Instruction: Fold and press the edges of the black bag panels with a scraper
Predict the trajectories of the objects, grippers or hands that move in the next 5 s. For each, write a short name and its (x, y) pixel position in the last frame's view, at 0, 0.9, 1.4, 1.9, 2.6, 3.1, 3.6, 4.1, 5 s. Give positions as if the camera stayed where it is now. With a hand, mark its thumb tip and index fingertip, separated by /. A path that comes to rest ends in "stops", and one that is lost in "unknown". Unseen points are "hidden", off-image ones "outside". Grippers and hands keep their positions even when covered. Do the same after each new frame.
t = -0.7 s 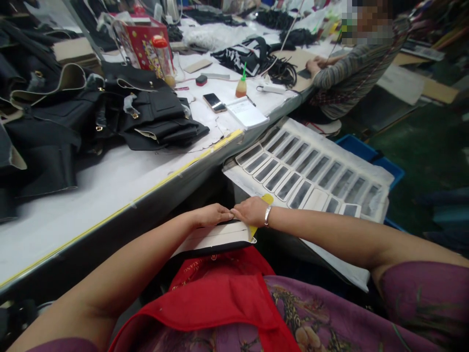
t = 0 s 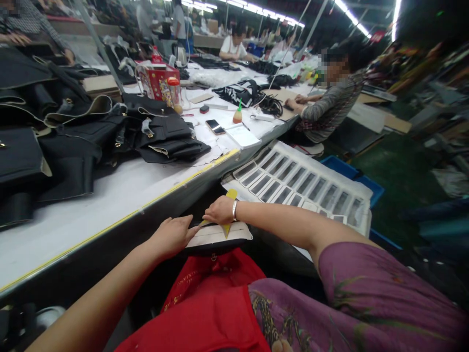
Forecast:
black bag panel assembly with cream lining: (216, 238) (206, 237) (204, 237) (202, 237) (204, 235) (211, 241) (214, 237) stops
yellow plastic scraper: (229, 208) (267, 250) (270, 245) (264, 242) (265, 230) (258, 209) (187, 206) (180, 207) (191, 207)
left hand: (199, 227)/(194, 218) (248, 245)/(246, 213) (238, 235)/(247, 212) (248, 251)/(244, 212) (248, 244)/(242, 207) (144, 242)/(151, 232) (155, 232)/(175, 226) (158, 231)/(178, 229) (169, 224)/(180, 227)
right hand: (204, 216)/(211, 214) (256, 229)/(255, 232) (251, 222)/(253, 228) (247, 219)/(250, 222) (240, 218)/(244, 216) (233, 200)/(240, 203) (161, 217)/(178, 217) (159, 226)/(171, 223) (166, 223)/(181, 223)

